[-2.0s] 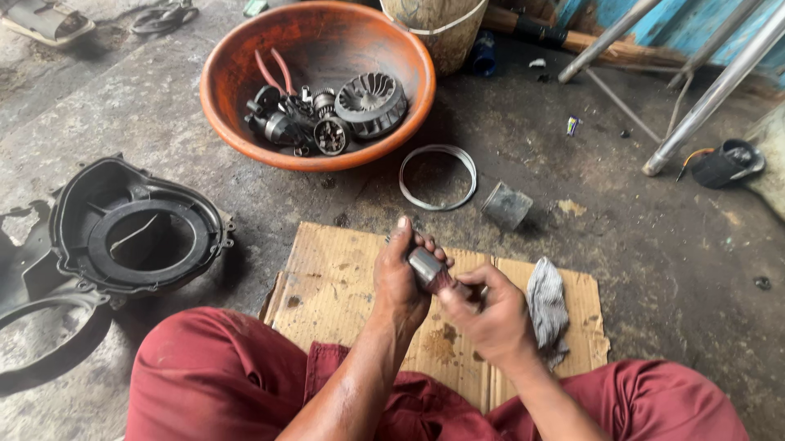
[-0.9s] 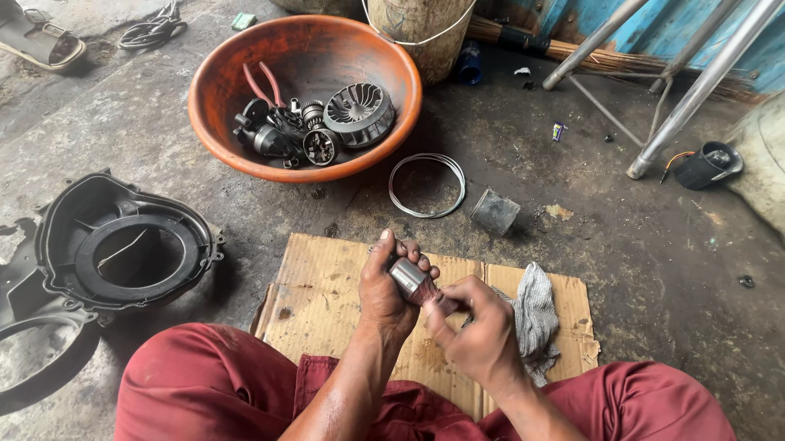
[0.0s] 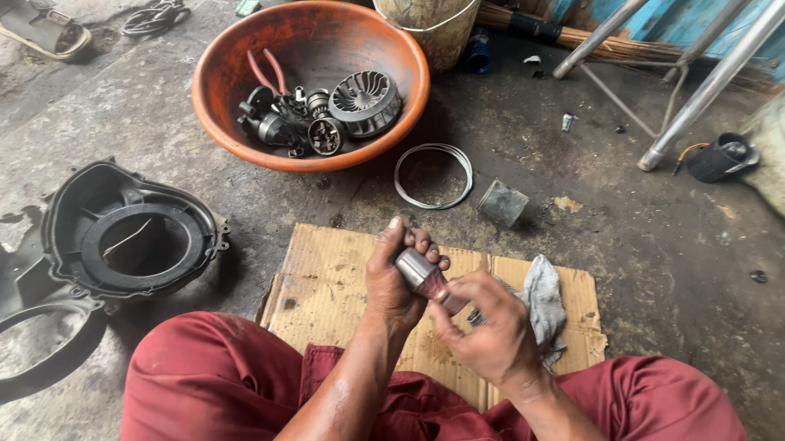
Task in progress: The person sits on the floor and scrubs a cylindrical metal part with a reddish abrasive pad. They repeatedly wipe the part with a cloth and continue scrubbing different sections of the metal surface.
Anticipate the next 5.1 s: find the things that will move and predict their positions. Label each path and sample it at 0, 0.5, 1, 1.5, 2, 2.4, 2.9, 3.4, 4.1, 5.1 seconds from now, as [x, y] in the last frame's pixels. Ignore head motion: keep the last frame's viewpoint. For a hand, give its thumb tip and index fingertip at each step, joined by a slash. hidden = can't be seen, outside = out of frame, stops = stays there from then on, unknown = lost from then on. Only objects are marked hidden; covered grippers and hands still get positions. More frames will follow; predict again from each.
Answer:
cylindrical metal motor armature: [418, 271] [430, 263] [419, 269] [406, 265] [397, 263] [407, 260] [463, 288] [489, 290] [486, 294] [449, 267]
reddish abrasive pad: [455, 301] [473, 295] [459, 298] [454, 305] [429, 329] [429, 329] hidden hidden hidden hidden
grey cloth rag: [543, 306] [543, 306] [543, 306] [543, 306] [516, 323] [534, 275] [492, 299] [518, 306] [522, 337] [522, 338]
left hand: [393, 222]/[407, 242] [395, 220]/[422, 232] [384, 221]/[406, 239] [374, 223]/[390, 237] [364, 224]/[378, 237] [374, 236]/[387, 234] [433, 264]/[447, 262] [442, 243]/[468, 266] [484, 287]/[475, 256] [439, 251]/[441, 238]
right hand: [443, 305]/[456, 295] [449, 295]/[457, 296] [438, 303]/[444, 299] [441, 297]/[440, 300] [523, 289]/[540, 310] [600, 253]/[595, 250] [508, 278]/[500, 266] [545, 279]/[533, 277] [556, 260]/[546, 264] [556, 275]/[551, 272]

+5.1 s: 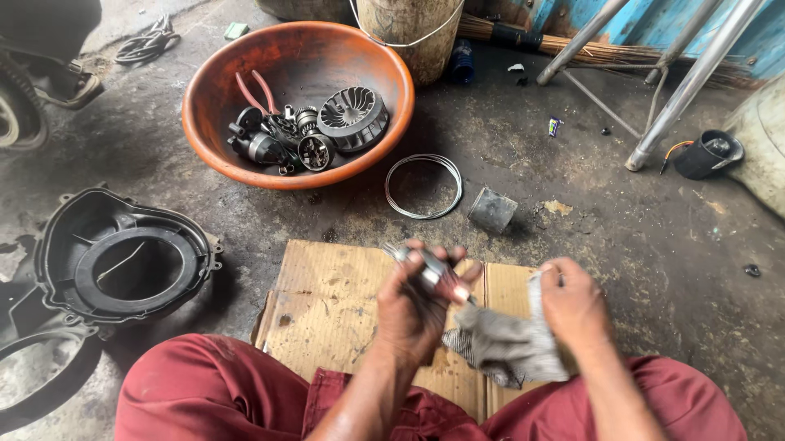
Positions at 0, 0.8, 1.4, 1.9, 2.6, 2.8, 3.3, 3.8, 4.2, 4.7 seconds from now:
cylindrical metal motor armature: [433, 273] [378, 256] [396, 255] [422, 265] [429, 269] [428, 273] [433, 264] [430, 272] [442, 275] [448, 280]
reddish abrasive pad: hidden hidden [469, 307] [468, 303] [466, 295] [462, 318] [468, 288] [463, 309] [478, 300] [495, 290]
grey cloth rag: [509, 341] [485, 343] stops
left hand: [422, 257]/[424, 244] [372, 274]/[357, 236] [405, 259]/[380, 238] [434, 274]/[410, 242] [444, 286]/[420, 251] [436, 274]/[412, 241] [444, 272]/[420, 239] [448, 280]/[425, 244] [451, 295]/[435, 256] [454, 296]/[440, 252]
right hand: [543, 275]/[538, 273] [515, 276]/[520, 272] [478, 283]/[471, 271] [473, 269]/[470, 264] [473, 247]/[477, 252] [465, 270]/[473, 272] [479, 251]/[485, 255] [472, 256]/[478, 260] [481, 249]/[485, 258] [506, 252]/[506, 255]

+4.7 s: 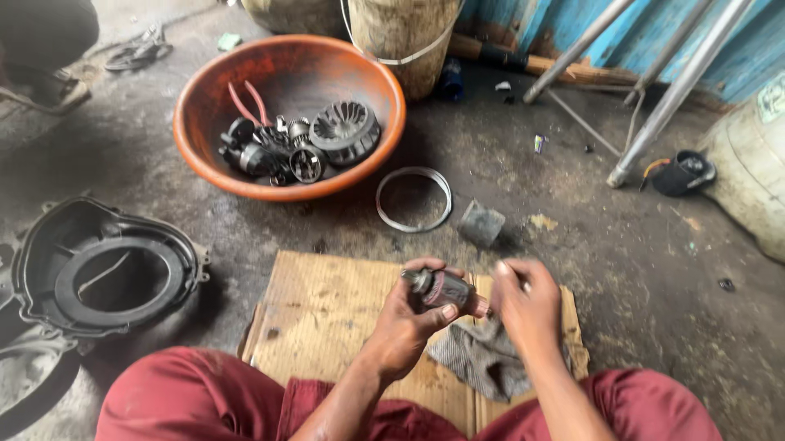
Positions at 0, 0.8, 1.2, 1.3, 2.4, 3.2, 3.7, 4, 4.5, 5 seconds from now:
cylindrical metal motor armature: [449, 290] [440, 292] [438, 294] [430, 290] [425, 289] [431, 297] [413, 287] [418, 286] [421, 293] [422, 296]
reddish abrasive pad: [493, 301] [473, 293] [474, 303] [462, 333] [460, 327] [462, 305] [454, 314] [459, 324] [455, 322] hidden
left hand: [455, 307]/[441, 263] [450, 312]/[426, 278] [455, 307]/[432, 278] [445, 295]/[422, 269] [437, 302]/[420, 273] [436, 312]/[422, 283] [420, 291]/[403, 267] [424, 295]/[405, 269] [423, 303]/[411, 276] [422, 304]/[413, 279]
right hand: [504, 264]/[504, 266] [476, 267]/[479, 272] [483, 270]/[486, 276] [468, 288]/[474, 290] [469, 281]/[473, 283] [461, 288]/[465, 292] [462, 279]/[464, 283] [467, 286]/[470, 295] [462, 280]/[466, 280] [456, 282]/[460, 280]

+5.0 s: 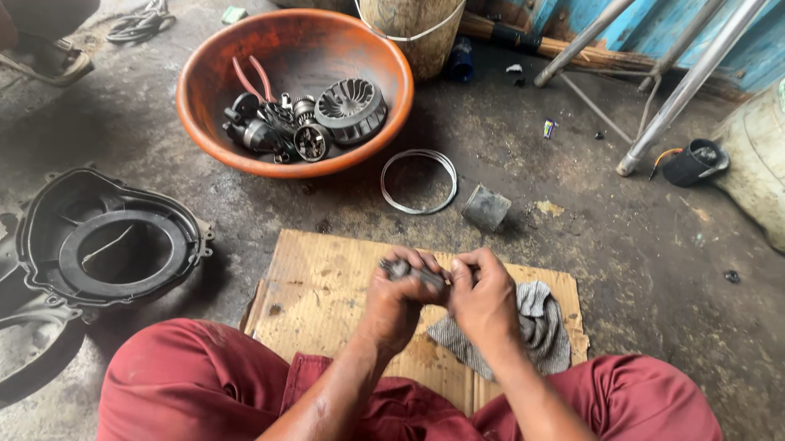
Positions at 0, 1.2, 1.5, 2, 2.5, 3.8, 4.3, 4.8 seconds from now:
cylindrical metal motor armature: [424, 281] [422, 271] [413, 267] [411, 266] [413, 265] [410, 273] [401, 279] [402, 284]
reddish abrasive pad: hidden [466, 287] [469, 303] [449, 328] [450, 300] [482, 297] [440, 329] [434, 307]
left hand: [424, 288]/[416, 264] [417, 285]/[411, 258] [408, 281]/[398, 252] [410, 270]/[395, 246] [414, 271]/[399, 249] [407, 271]/[399, 247] [375, 238]/[392, 252] [385, 241]/[394, 255]
right hand: [458, 267]/[463, 266] [466, 258]/[465, 264] [479, 275]/[477, 277] [460, 287]/[469, 283] [462, 262]/[467, 268] [489, 265]/[486, 266] [444, 283]/[446, 277] [438, 276]/[443, 277]

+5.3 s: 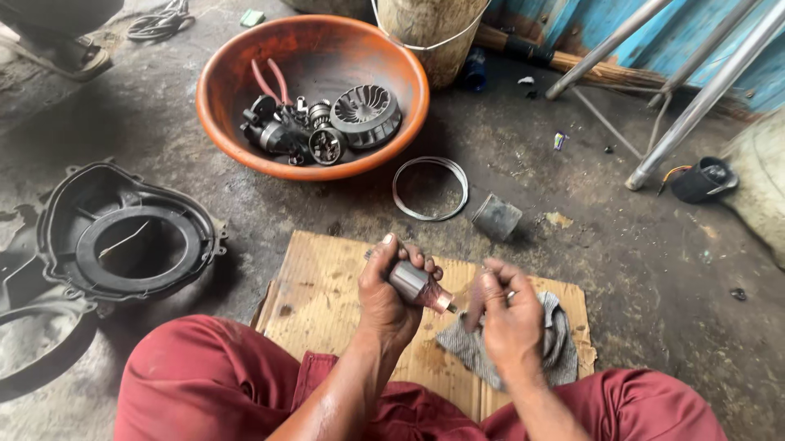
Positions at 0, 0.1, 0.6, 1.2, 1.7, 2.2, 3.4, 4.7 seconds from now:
cylindrical metal motor armature: [412, 283] [409, 288] [410, 284] [418, 287] [425, 287] [431, 293] [434, 320] [440, 302]
reddish abrasive pad: [473, 306] [465, 299] [458, 304] [451, 304] [457, 314] hidden [440, 378] hidden
left hand: [386, 242]/[403, 259] [386, 241]/[401, 258] [385, 241]/[400, 258] [397, 246]/[408, 258] [408, 246]/[416, 259] [411, 246]/[421, 267] [443, 266]/[438, 295] [442, 256]/[443, 272]
right hand: [485, 289]/[483, 280] [478, 284]/[479, 279] [459, 299]/[454, 294] [427, 320]/[447, 280] [434, 324]/[443, 294] [443, 311]/[454, 297] [429, 360]/[427, 361] [443, 341]/[447, 338]

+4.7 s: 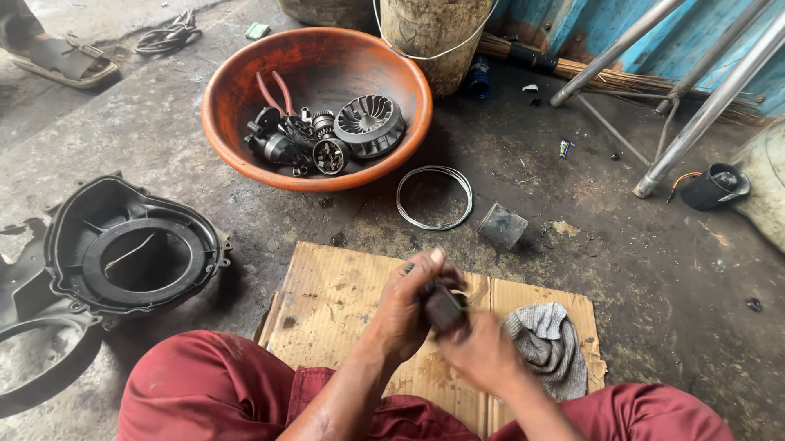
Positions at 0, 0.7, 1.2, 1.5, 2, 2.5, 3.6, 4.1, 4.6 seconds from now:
cylindrical metal motor armature: [442, 307] [427, 294] [435, 292] [435, 327] [434, 321] [427, 318] [425, 310] [389, 275] [398, 282]
reddish abrasive pad: hidden hidden hidden [461, 392] hidden hidden hidden hidden [423, 335]
grey cloth rag: [545, 348] [545, 348] [545, 348] [545, 348] [545, 348] [545, 348] [545, 348] [545, 348] [507, 360]
left hand: [443, 261]/[444, 276] [402, 254]/[411, 265] [415, 248]/[429, 268] [420, 248]/[423, 294] [401, 243]/[420, 289] [401, 250]/[414, 282] [397, 245]/[409, 270] [336, 220]/[360, 258] [343, 231]/[367, 262]
right hand: [446, 345]/[450, 341] [446, 308]/[450, 309] [446, 331]/[452, 330] [430, 379]/[444, 385] [442, 346]/[452, 344] [440, 334]/[452, 330] [443, 321]/[446, 314] [434, 350]/[441, 323] [495, 302]/[530, 336]

